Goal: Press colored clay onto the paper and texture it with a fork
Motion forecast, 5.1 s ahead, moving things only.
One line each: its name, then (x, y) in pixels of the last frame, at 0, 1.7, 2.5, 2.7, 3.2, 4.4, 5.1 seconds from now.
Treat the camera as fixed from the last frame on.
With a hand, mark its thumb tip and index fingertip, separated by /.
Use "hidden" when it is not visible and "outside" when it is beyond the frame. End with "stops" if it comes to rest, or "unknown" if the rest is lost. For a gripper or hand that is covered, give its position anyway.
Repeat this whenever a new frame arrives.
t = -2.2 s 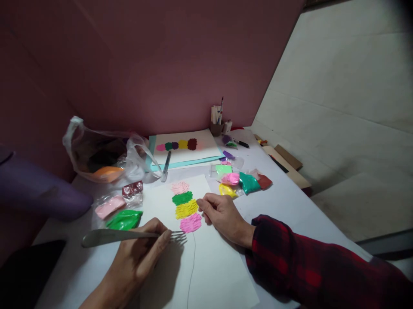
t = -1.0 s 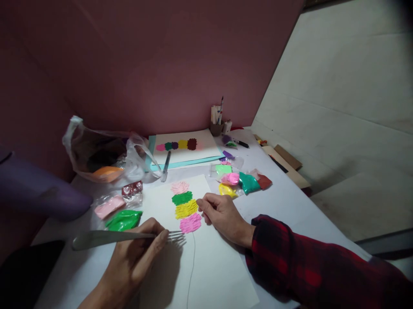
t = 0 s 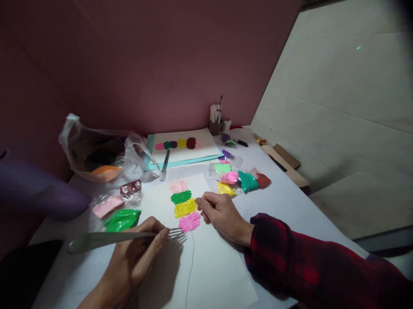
metal fork: (130, 236) (129, 250) (139, 225) (143, 224) (144, 226) (144, 226) (147, 228)
left hand: (166, 233)/(161, 250) (156, 227)/(160, 230) (172, 217)/(175, 209) (174, 218)/(178, 211) (174, 218)/(178, 212) (171, 219)/(173, 226) (173, 221)/(175, 229)

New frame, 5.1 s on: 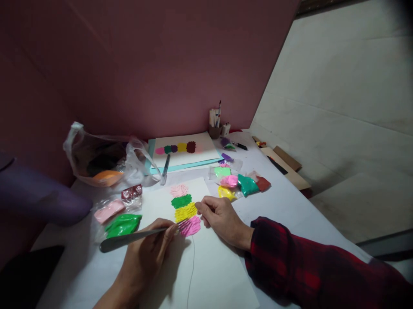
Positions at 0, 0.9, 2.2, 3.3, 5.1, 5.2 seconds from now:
metal fork: (148, 233) (145, 234) (142, 234) (136, 230) (211, 285) (228, 269)
left hand: (174, 226)/(176, 234) (172, 228)/(175, 236) (173, 231)/(173, 242) (171, 226)/(170, 237) unknown
right hand: (197, 203)/(203, 218) (197, 203)/(203, 218) (197, 203)/(204, 219) (197, 204)/(203, 219) (200, 267)/(186, 262) (203, 250)/(196, 251)

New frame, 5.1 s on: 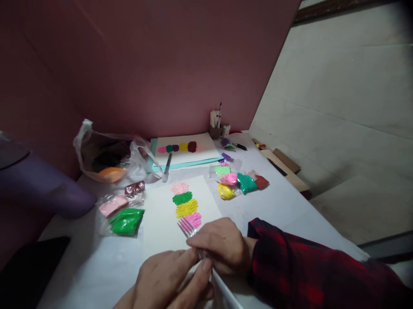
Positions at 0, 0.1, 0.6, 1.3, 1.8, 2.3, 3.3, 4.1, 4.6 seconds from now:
metal fork: (212, 269) (227, 255) (220, 205) (217, 205) (219, 202) (224, 199) (220, 198) (225, 196) (222, 198)
right hand: (201, 253)/(188, 248) (203, 238)/(198, 239) (206, 210)/(211, 229) (203, 211)/(208, 230) (206, 209)/(211, 227) (211, 202)/(217, 221) (207, 203)/(210, 219) (211, 200)/(215, 218) (210, 202)/(214, 219)

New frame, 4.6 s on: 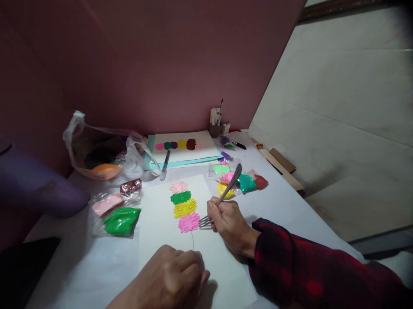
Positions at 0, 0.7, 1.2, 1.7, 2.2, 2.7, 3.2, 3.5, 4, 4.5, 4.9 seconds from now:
metal fork: (222, 197) (222, 193) (220, 190) (236, 209) (195, 260) (165, 255) (135, 235) (138, 233) (135, 233) (139, 231) (133, 232)
left hand: (203, 270)/(197, 291) (201, 267)/(196, 288) (202, 269)/(197, 290) (204, 270)/(200, 283) (185, 291)/(206, 269) (180, 253)/(183, 257) (168, 233)/(164, 257) (173, 226)/(165, 251) (171, 224)/(162, 250) (173, 225)/(164, 250) (169, 225)/(161, 252)
right hand: (210, 202)/(213, 220) (208, 196)/(210, 214) (208, 194)/(211, 211) (212, 208)/(203, 207) (198, 240)/(189, 243) (202, 217)/(193, 219) (201, 201)/(198, 205) stops

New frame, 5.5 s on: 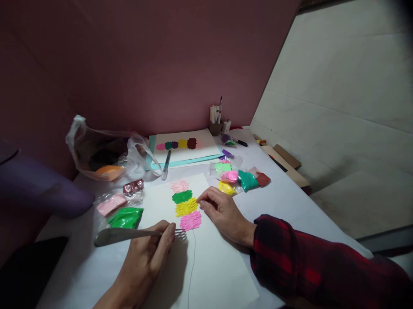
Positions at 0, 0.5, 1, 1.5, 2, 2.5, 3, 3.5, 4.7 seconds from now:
metal fork: (143, 233) (140, 232) (145, 233) (144, 233) (143, 233) (133, 233) (143, 235) (137, 233) (146, 234)

